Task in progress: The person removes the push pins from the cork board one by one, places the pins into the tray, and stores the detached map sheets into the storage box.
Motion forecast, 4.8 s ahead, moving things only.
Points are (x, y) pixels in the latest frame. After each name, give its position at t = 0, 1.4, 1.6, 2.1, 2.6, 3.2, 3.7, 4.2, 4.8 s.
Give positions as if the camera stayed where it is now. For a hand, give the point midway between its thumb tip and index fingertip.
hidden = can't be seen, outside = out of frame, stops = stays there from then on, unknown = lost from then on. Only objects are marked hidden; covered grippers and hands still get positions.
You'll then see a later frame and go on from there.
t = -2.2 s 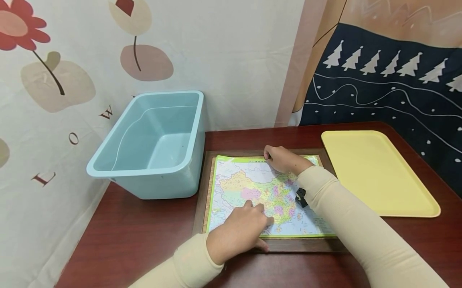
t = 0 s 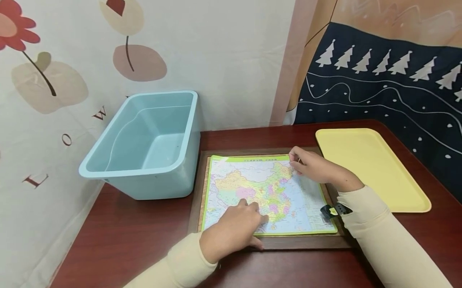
small white push pin: (292, 162) (336, 163) (339, 166) (339, 168) (339, 168) (330, 166) hidden hidden hidden
left hand: (260, 237) (260, 237) (260, 237) (260, 237) (260, 237) (260, 237) (260, 237) (260, 237) (260, 227)
right hand: (286, 164) (325, 166) (329, 168) (330, 171) (330, 173) (315, 173) (311, 177) (311, 176) (309, 170)

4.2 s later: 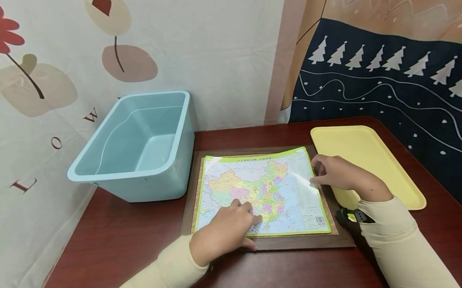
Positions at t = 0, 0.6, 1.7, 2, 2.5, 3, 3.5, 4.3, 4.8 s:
green-bordered laminated map sheets: (261, 192) (261, 191) (262, 187) (265, 180) (266, 159) (272, 136) (277, 122) (271, 111) (255, 103)
left hand: (253, 238) (253, 228) (193, 163) (192, 164) (190, 164) (192, 165) (192, 166) (192, 170) (193, 170)
right hand: (305, 175) (303, 169) (304, 158) (307, 149) (316, 135) (330, 125) (339, 120) (336, 118) (317, 98)

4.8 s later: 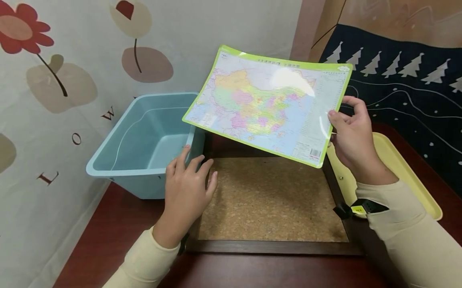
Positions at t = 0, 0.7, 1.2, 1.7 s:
green-bordered laminated map sheets: (269, 105) (230, 103) (209, 102) (193, 106)
right hand: (330, 102) (286, 89) (255, 76) (225, 76)

